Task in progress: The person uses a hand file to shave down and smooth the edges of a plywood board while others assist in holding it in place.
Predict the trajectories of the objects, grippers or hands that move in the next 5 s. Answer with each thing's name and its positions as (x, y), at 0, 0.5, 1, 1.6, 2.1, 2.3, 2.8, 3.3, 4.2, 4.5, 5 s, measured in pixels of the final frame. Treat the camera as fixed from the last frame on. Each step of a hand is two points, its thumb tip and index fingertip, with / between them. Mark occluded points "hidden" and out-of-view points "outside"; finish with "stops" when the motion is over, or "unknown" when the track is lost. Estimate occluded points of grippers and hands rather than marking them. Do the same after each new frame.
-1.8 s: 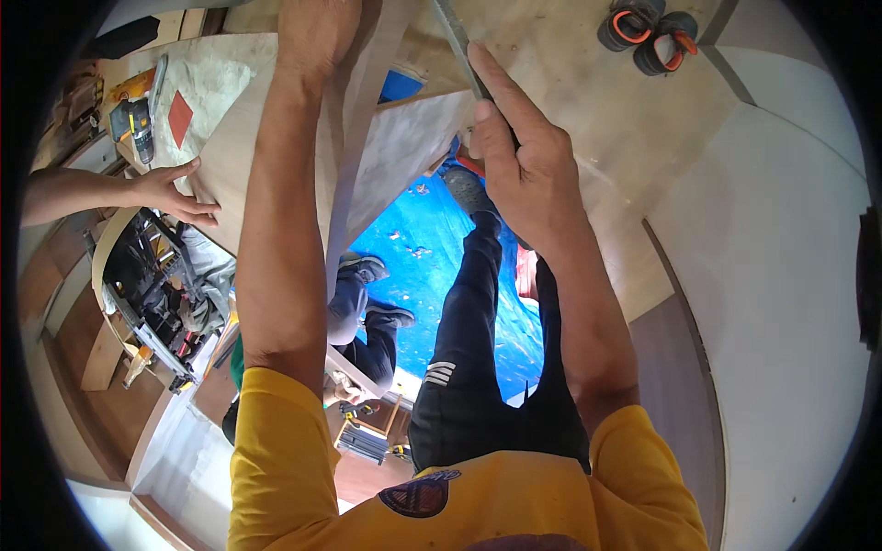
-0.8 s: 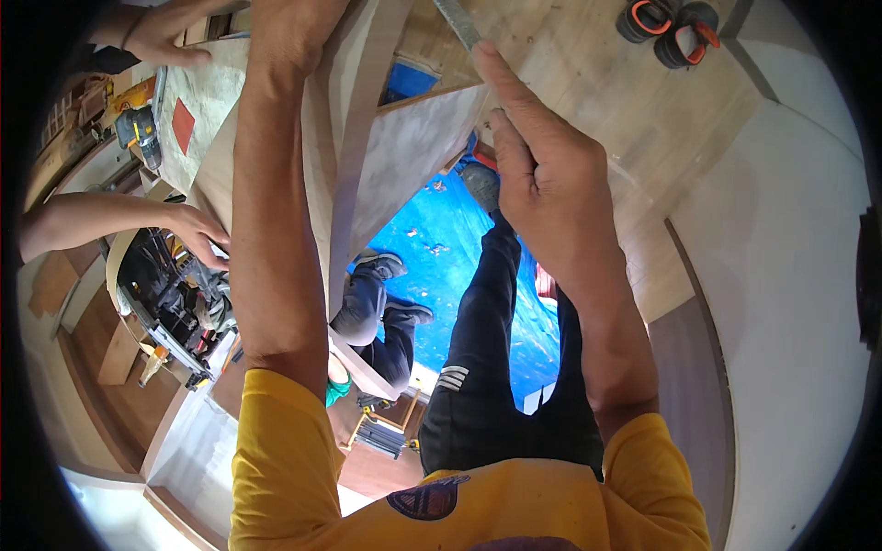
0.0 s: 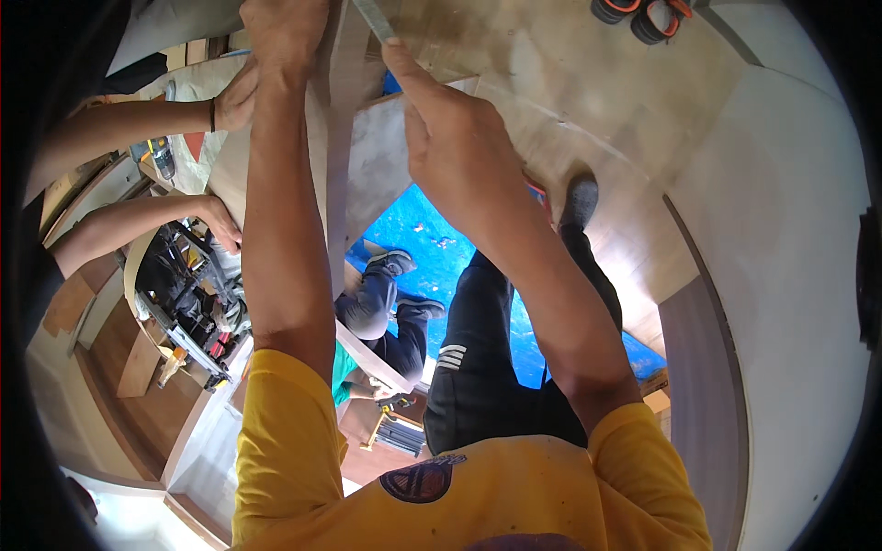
metal hand file with red and black handle: (386, 34) (385, 44) (345, 34) (336, 73) (372, 128) (343, 121) (380, 175) (561, 221) (392, 174) (381, 171) (361, 169)
left hand: outside outside outside (300, 10)/outside (327, 53)/(299, 18) (304, 48)/(282, 23) (286, 121)/(280, 99) (292, 150)/(292, 147) (261, 127)/(236, 116) (327, 102)/(272, 82) (311, 101)/(274, 91)
right hand: (416, 107)/(398, 52) (417, 118)/(400, 62) (379, 101)/(360, 49) (362, 133)/(343, 86) (397, 195)/(379, 148) (365, 183)/(347, 136) (408, 220)/(400, 178) (557, 245)/(571, 213) (411, 228)/(402, 182) (403, 236)/(392, 193) (391, 232)/(372, 187)

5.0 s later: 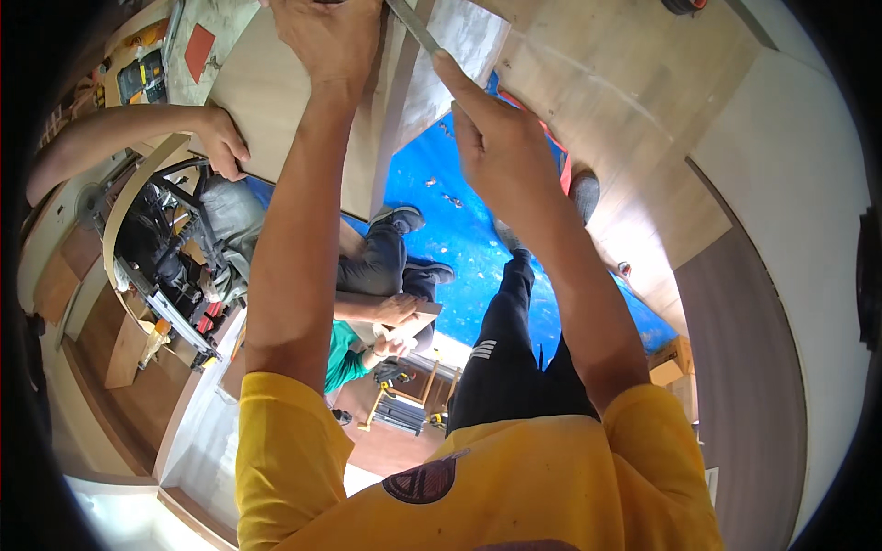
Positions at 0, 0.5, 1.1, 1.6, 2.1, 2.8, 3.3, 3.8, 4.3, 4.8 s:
metal hand file with red and black handle: (431, 47) (445, 81) (428, 104) (419, 128) (385, 126) (425, 178) (487, 193) (427, 201) (468, 198) (407, 201)
left hand: outside outside (385, 18)/outside (361, 44)/(322, 7) (331, 57)/(301, 29) (331, 87)/(312, 53) (343, 146)/(336, 133) (351, 128)/(311, 89) (330, 154)/(313, 138) (365, 118)/(307, 77)
right hand: (459, 128)/(445, 67) (461, 147)/(455, 93) (446, 173)/(440, 124) (440, 190)/(433, 146) (408, 186)/(396, 148) (434, 221)/(432, 186) (483, 243)/(489, 211) (436, 239)/(439, 207) (465, 240)/(472, 209) (425, 243)/(416, 213)

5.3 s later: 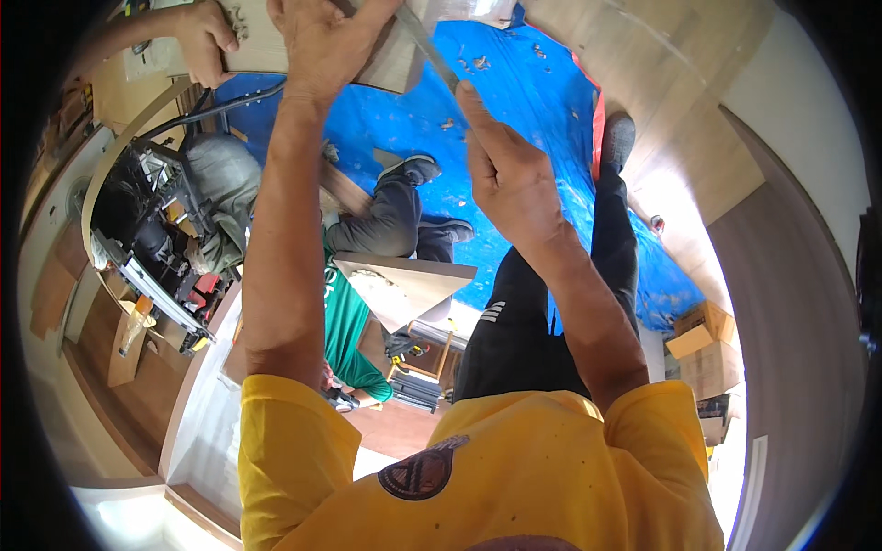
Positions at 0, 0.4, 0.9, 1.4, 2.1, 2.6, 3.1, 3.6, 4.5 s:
metal hand file with red and black handle: (452, 81) (421, 54) (430, 91) (396, 75) (557, 97) (476, 111) (488, 109) outside outside
left hand: outside outside (365, 14)/(282, 26) (366, 20)/(297, 25) (405, 81)/(391, 65) (288, 43)/(267, 40) outside outside outside
right hand: (470, 144)/(462, 90) (443, 124)/(434, 67) (456, 152)/(445, 101) (438, 143)/(416, 94) (553, 148)/(561, 104) (505, 154)/(498, 113) (504, 144)/(492, 114) (482, 37)/outside (511, 49)/(487, 10)

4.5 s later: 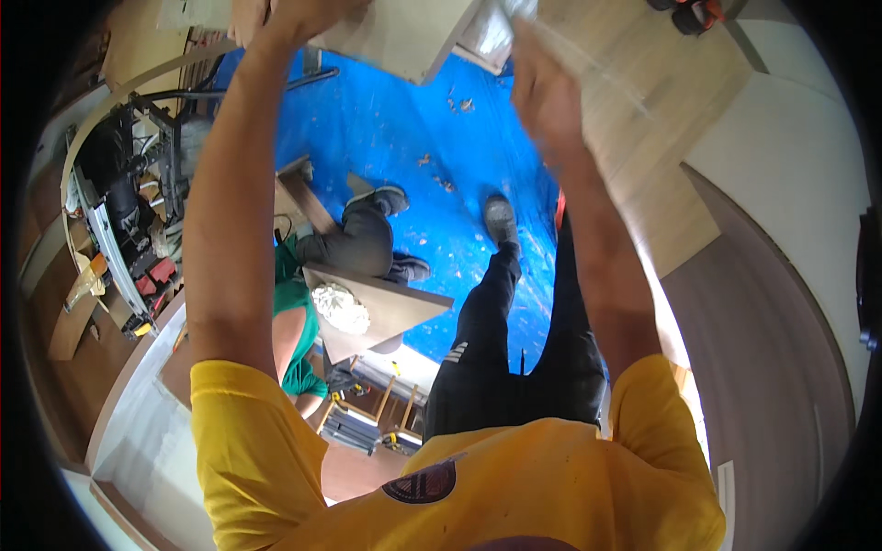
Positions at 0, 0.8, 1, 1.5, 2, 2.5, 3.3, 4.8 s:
metal hand file with red and black handle: (511, 17) (643, 37) (651, 137) (649, 117) outside outside outside outside
left hand: outside outside (486, 16)/outside outside outside outside outside unknown
right hand: (509, 77)/(498, 40) (616, 48)/(622, 31) (645, 157)/(653, 132) (635, 151)/(640, 121) outside outside outside unknown

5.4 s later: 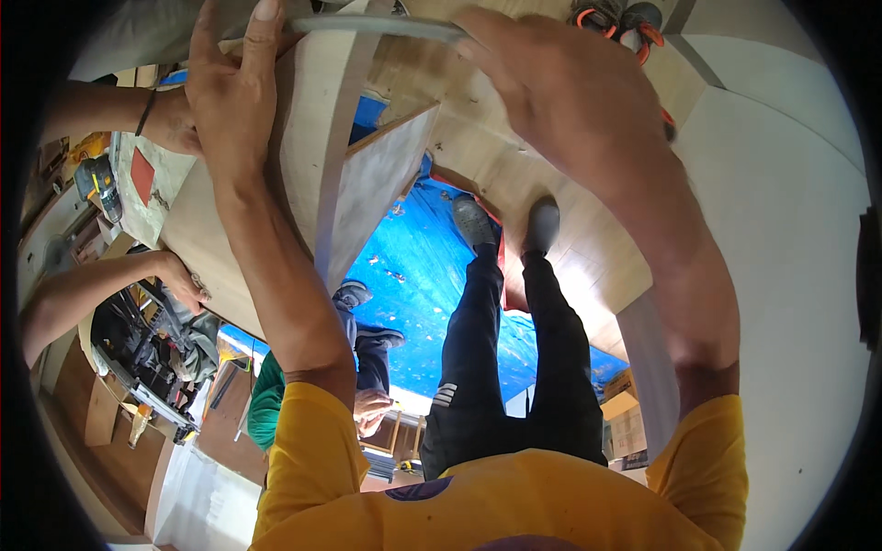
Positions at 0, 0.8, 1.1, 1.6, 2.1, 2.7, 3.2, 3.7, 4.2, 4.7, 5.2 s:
metal hand file with red and black handle: (438, 30) (418, 4) outside (427, 9) outside outside (610, 158) (634, 345) (667, 295) hidden hidden
left hand: (269, 18)/(217, 16) outside outside outside outside (212, 7)/(239, 3) (382, 10)/outside outside (404, 385)/(407, 387) (478, 410)/(479, 405) (464, 417)/(472, 413)
right hand: (482, 54)/(490, 26) (491, 24)/(491, 17) (471, 34)/(461, 24) (482, 36)/(476, 20) outside (516, 45)/(511, 13) (614, 185)/(610, 184) (633, 364)/(633, 355) (655, 319)/(657, 313) (619, 338)/(628, 334) (612, 275)/(623, 272)

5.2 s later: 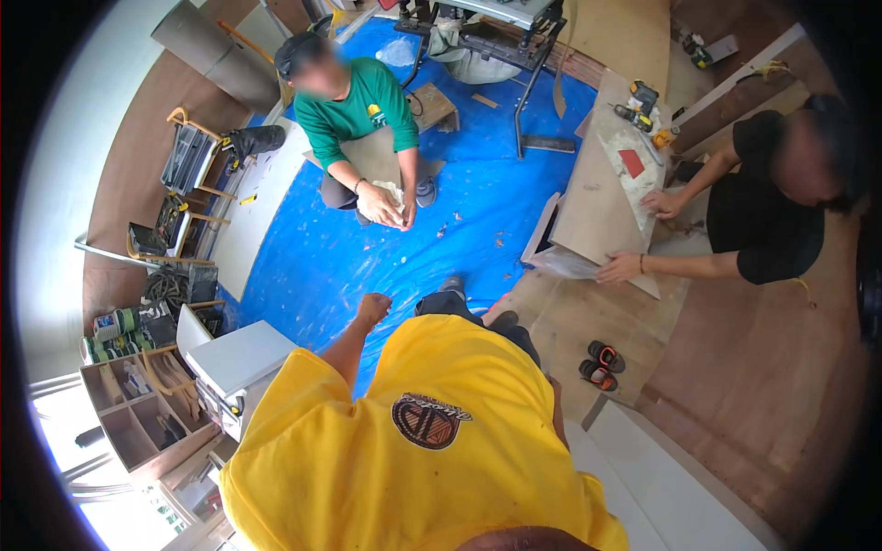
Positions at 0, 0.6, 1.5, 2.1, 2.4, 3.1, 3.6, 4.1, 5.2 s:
metal hand file with red and black handle: hidden (585, 352) (565, 366) (567, 364) (565, 362) (564, 372) (585, 350) (594, 311) (585, 331)
left hand: (390, 300)/(390, 306) (410, 331)/(409, 333) (419, 336)/(417, 339) (417, 345)/(412, 350) (420, 337)/(418, 344) (418, 335)/(415, 338) (420, 328)/(417, 330) (419, 341)/(415, 341) (426, 333)/(422, 334)
right hand: (543, 374)/(540, 381) (579, 357)/(579, 355) (554, 386)/(557, 391) (557, 381)/(561, 385) (555, 380)/(559, 385) (557, 383)/(559, 386) (580, 357)/(577, 364) (589, 315)/(585, 321) (577, 327)/(575, 335)

